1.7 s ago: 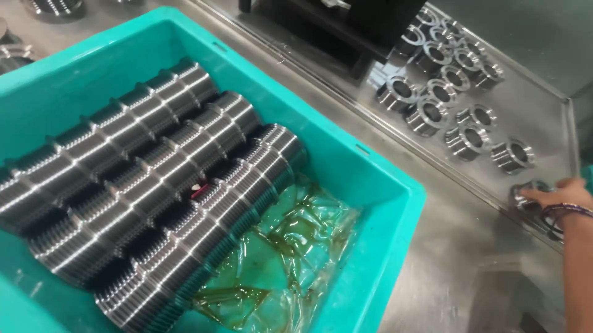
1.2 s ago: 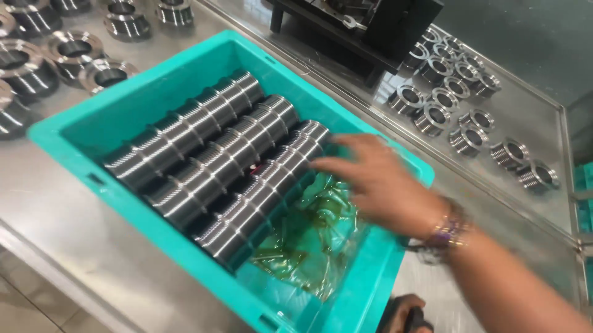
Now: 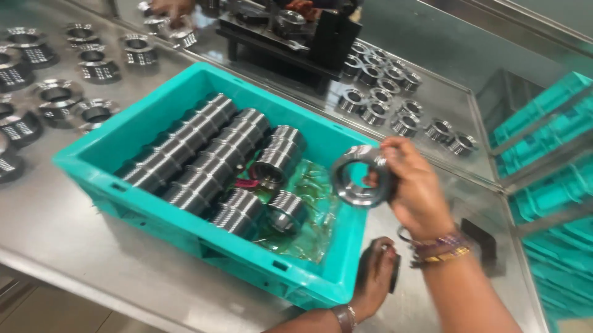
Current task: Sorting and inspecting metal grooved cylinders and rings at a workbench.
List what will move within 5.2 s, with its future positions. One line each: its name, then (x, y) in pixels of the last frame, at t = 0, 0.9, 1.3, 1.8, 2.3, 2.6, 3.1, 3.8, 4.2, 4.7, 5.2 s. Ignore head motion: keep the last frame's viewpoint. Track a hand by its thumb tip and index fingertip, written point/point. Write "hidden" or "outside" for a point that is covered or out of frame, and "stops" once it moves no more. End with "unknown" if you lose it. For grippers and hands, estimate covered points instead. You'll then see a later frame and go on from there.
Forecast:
grooved steel pulley: (362, 177) (393, 246) (406, 256) (445, 252) (456, 233) (461, 229) (422, 243) (426, 166) stops
grooved steel pulley: (286, 210) (286, 210) (286, 210) (286, 210) (286, 210) (286, 210) (286, 210) (286, 186) (374, 163) (432, 234) (399, 252)
black round plug gauge: (391, 269) (385, 231) (403, 236) (388, 236) (386, 241) (386, 244) (400, 249) (387, 262) (389, 245) (386, 236) (393, 233)
left hand: (388, 250)/(390, 244) (385, 231)/(384, 214) (406, 250)/(402, 214) (381, 223)/(378, 211) (379, 226)/(379, 217) (381, 230)/(379, 220) (398, 233)/(396, 226) (382, 256)/(381, 246) (382, 224)/(382, 220) (379, 216)/(381, 212) (392, 220)/(389, 213)
right hand: (389, 152)/(385, 149) (390, 268)/(413, 238) (410, 248)/(401, 230) (438, 261)/(462, 239) (448, 245)/(457, 234) (445, 241)/(459, 231) (412, 258)/(424, 252) (291, 203)/(279, 165) (377, 177)/(382, 144) (450, 234)/(438, 214) (413, 245)/(407, 229)

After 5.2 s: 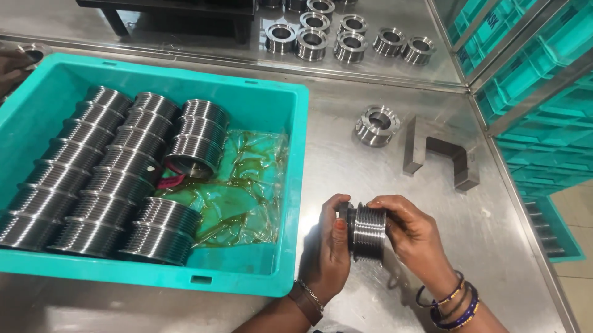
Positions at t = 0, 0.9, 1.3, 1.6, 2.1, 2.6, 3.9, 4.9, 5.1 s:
grooved steel pulley: (370, 232) (383, 232) (429, 206) (435, 191) (445, 166) (419, 201) (389, 125) stops
grooved steel pulley: (194, 155) (194, 155) (194, 155) (194, 155) (194, 155) (194, 155) (180, 148) (383, 220) (373, 218)
black round plug gauge: (348, 228) (352, 232) (346, 224) (345, 228) (346, 229) (350, 229) (364, 239) (354, 229) (352, 226)
left hand: (340, 219)/(345, 197) (347, 222)/(350, 201) (325, 207)/(340, 198) (324, 208)/(339, 198) (327, 209)/(339, 198) (331, 210)/(344, 197) (348, 217)/(349, 207) (334, 213)/(344, 196) (338, 212)/(346, 193)
right hand: (384, 222)/(372, 207) (374, 262)/(383, 199) (413, 224)/(422, 173) (425, 206)/(442, 178) (430, 182)/(439, 169) (403, 219)/(417, 215) (190, 180)/(182, 130) (388, 239)/(403, 207) (377, 242)/(394, 211)

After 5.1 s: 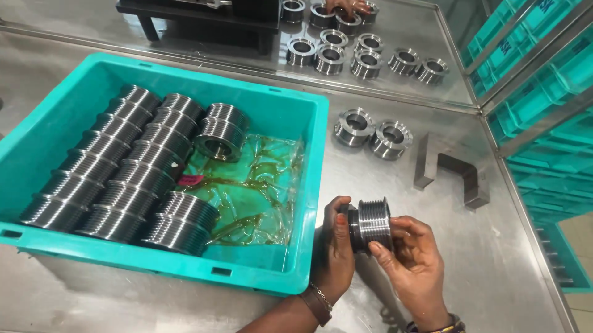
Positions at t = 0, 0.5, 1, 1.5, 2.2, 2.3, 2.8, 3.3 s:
grooved steel pulley: (373, 226) (373, 232) (383, 234) (435, 205) (444, 180) (445, 187) (368, 186) (372, 167)
left hand: (340, 215)/(348, 200) (347, 225)/(353, 202) (345, 218)/(354, 200) (333, 211)/(344, 202) (334, 212)/(345, 204) (335, 212)/(346, 204) (336, 214)/(350, 204) (338, 218)/(352, 210)
right hand: (376, 248)/(393, 220) (365, 240)/(374, 202) (380, 254)/(393, 203) (428, 223)/(443, 200) (422, 196)/(443, 189) (419, 200)/(442, 201) (362, 209)/(372, 201) (373, 198)/(370, 167)

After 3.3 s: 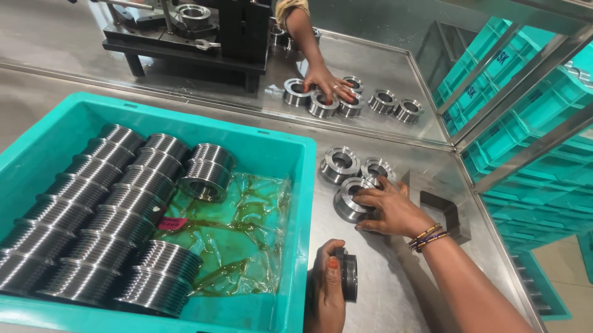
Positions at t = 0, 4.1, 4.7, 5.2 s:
grooved steel pulley: (205, 179) (231, 195) (391, 275) (381, 272)
black round plug gauge: (347, 276) hidden (372, 284) (371, 269)
right hand: (359, 229)/(353, 198) (243, 187)/(232, 172) (399, 267)/(390, 250) (393, 272)/(376, 236)

